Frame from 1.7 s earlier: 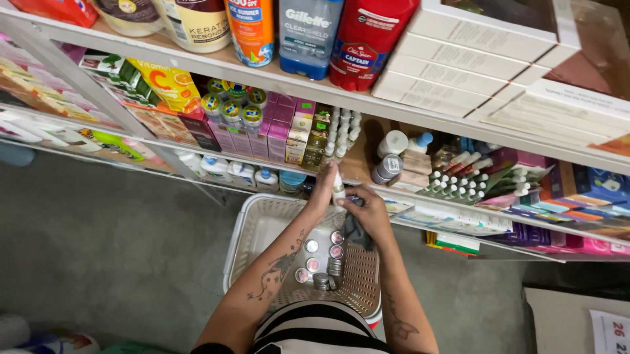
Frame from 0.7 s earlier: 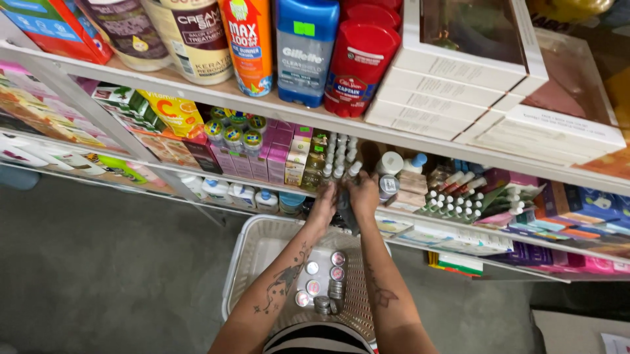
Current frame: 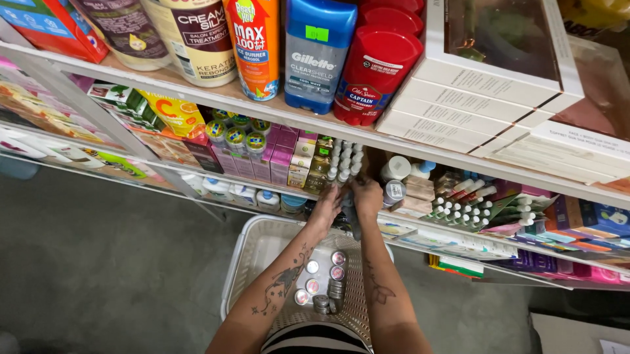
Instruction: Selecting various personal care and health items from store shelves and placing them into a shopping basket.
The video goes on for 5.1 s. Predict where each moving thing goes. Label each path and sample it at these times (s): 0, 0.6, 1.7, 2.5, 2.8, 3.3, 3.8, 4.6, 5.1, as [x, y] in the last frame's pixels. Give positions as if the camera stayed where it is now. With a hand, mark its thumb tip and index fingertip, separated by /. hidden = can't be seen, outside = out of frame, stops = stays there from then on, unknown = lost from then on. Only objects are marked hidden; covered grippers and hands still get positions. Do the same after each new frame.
small white-capped bottle: [353, 172] [343, 161] [343, 161] [343, 161] [343, 161] hidden hidden hidden hidden
dark grey cloth: [348, 210] [347, 249] [324, 289] [313, 294] [303, 287] stops
left hand: [334, 185]/[336, 183] [347, 243]/[342, 233] [323, 285]/[316, 280] [312, 268]/[309, 258] [313, 224]/[312, 220] [328, 145]/[331, 146] [327, 154]/[330, 152] [325, 161]/[329, 157] [325, 160]/[330, 155]
right hand: [350, 179]/[361, 174] [353, 232]/[357, 218] [325, 276]/[323, 269] [330, 274]/[330, 262] [352, 201]/[349, 197] [347, 156]/[352, 149] [339, 161]/[342, 148] [334, 166]/[339, 158] [333, 168]/[339, 159]

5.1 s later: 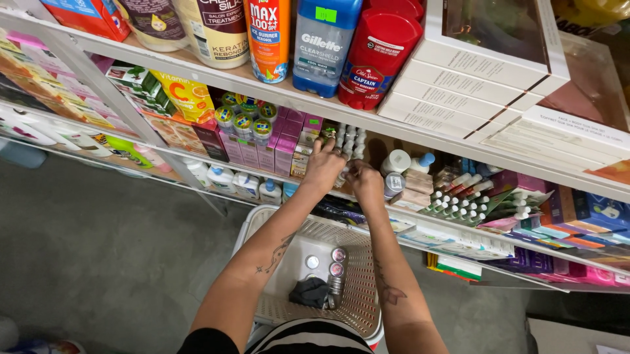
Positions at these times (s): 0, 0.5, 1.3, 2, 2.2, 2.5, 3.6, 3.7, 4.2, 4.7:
left hand: [336, 166]/[341, 161] [341, 164]/[349, 159] [342, 167]/[352, 163] [338, 141]/[341, 141] [335, 148]/[339, 143] [338, 145]/[341, 140] [339, 149]/[344, 144] [340, 149]/[346, 141] [339, 129]/[337, 123] [346, 121]/[344, 117]
right hand: [344, 175]/[350, 166] [366, 161]/[370, 154] [356, 176]/[360, 163] [365, 159]/[367, 151] [349, 149]/[354, 146] [349, 154]/[358, 151] [344, 161]/[353, 156] [343, 161]/[352, 155] [359, 139]/[366, 134] [348, 143]/[358, 135]

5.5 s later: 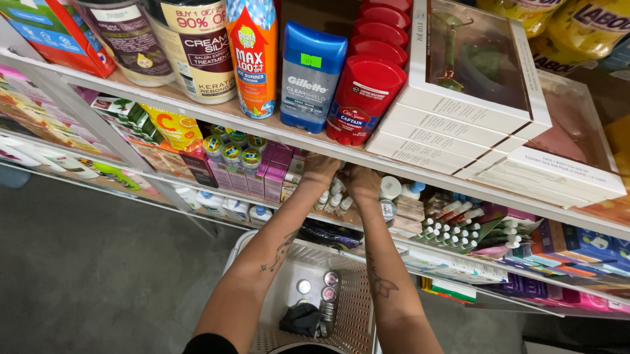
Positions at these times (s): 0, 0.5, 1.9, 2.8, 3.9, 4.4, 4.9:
left hand: [333, 155]/[334, 150] [336, 156]/[335, 151] [333, 145]/[333, 144] [339, 140]/[336, 138] [331, 261]/[324, 262] [284, 300]/[279, 306] [304, 282]/[304, 286]
right hand: [337, 174]/[348, 171] [353, 167]/[359, 160] [356, 161]/[353, 152] [355, 162]/[351, 149] [342, 251]/[343, 249] [334, 337]/[328, 330] [320, 316]/[316, 306]

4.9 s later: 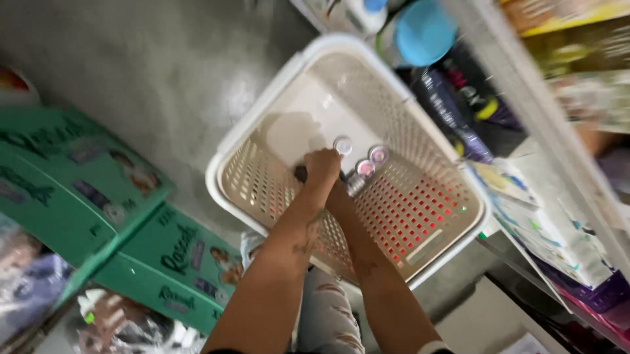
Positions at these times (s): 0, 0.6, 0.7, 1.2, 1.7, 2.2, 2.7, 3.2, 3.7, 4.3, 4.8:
dark grey cloth: [302, 174] [352, 174] [352, 173] [347, 158] [361, 167] [401, 201] [548, 265] [575, 310] [510, 306] [497, 271] [485, 227]
stack of purple-lidded round tins: hidden hidden hidden hidden [346, 167] [401, 210] [501, 332] hidden hidden hidden hidden
left hand: [336, 156]/[332, 160] [321, 157]/[318, 155] [321, 157]/[319, 155] [325, 150]/[321, 150] [356, 164]/[350, 148] [411, 217]/[409, 179] outside/[531, 298] [519, 329]/[545, 249] [485, 287]/[495, 259] [494, 269]/[502, 254] [485, 269]/[496, 243]
right hand: [327, 198]/[328, 185] [344, 197]/[355, 167] [341, 201]/[349, 165] [342, 166]/[353, 155] [357, 183]/[357, 167] [433, 223]/[425, 192] outside/[562, 312] outside outside outside [596, 322]/[604, 294]

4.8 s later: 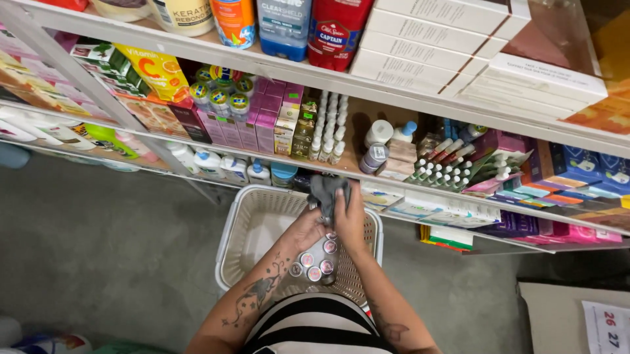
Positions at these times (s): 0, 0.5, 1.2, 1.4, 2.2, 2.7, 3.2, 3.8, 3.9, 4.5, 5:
dark grey cloth: [329, 194] [319, 200] [318, 243] stops
stack of purple-lidded round tins: hidden hidden [339, 199] [334, 194] [332, 207] [328, 205] [333, 195] [333, 194] [333, 194] [325, 194] [331, 194]
purple-lidded round tin: hidden hidden [352, 198] [351, 195] [339, 206] [347, 177] [346, 163] [347, 159] [348, 158] [348, 149] [348, 149]
purple-lidded round tin: hidden hidden hidden hidden hidden hidden hidden hidden hidden [329, 191] [348, 177]
left hand: [327, 206]/[333, 196] [316, 198]/[325, 194] [330, 182]/[348, 189] [319, 175]/[351, 186] [329, 193]/[342, 191] [334, 200]/[333, 184] [338, 191]/[338, 171] [338, 189]/[339, 170] [339, 188]/[340, 169] [320, 178]/[332, 183] [329, 174]/[337, 178]
right hand: [341, 191]/[343, 183] [329, 207]/[327, 191] [336, 213]/[347, 182] [333, 209]/[344, 182] [326, 226]/[330, 189] [342, 190]/[352, 171] [346, 171]/[350, 159] [349, 176]/[349, 161] [350, 177]/[350, 161] [347, 182]/[345, 167] [340, 188]/[358, 168]

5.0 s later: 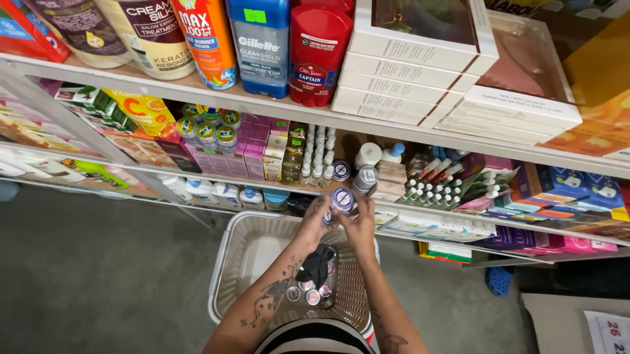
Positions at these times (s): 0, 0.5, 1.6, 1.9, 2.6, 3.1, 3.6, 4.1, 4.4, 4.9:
stack of purple-lidded round tins: [327, 216] [324, 214] [346, 196] [342, 194] [342, 167] [341, 169] [340, 169] [340, 167] [342, 163] [341, 159]
purple-lidded round tin: [343, 200] [340, 194] [342, 168] [346, 166] hidden hidden hidden hidden hidden hidden
left hand: [324, 197]/[333, 200] [336, 214]/[330, 193] [352, 195]/[352, 180] [329, 181]/[350, 186] [343, 190]/[346, 189] [344, 191]/[348, 185] [343, 188]/[347, 180] [339, 187]/[343, 175] [337, 186]/[344, 187] [339, 175]/[350, 162]
right hand: [335, 211]/[352, 190] [336, 204]/[352, 179] [347, 173]/[339, 148] [345, 207]/[338, 173] [351, 179]/[341, 154] [346, 189]/[339, 156] [348, 174]/[339, 148] [350, 173]/[340, 146] [357, 180]/[355, 174] [339, 202]/[346, 180]

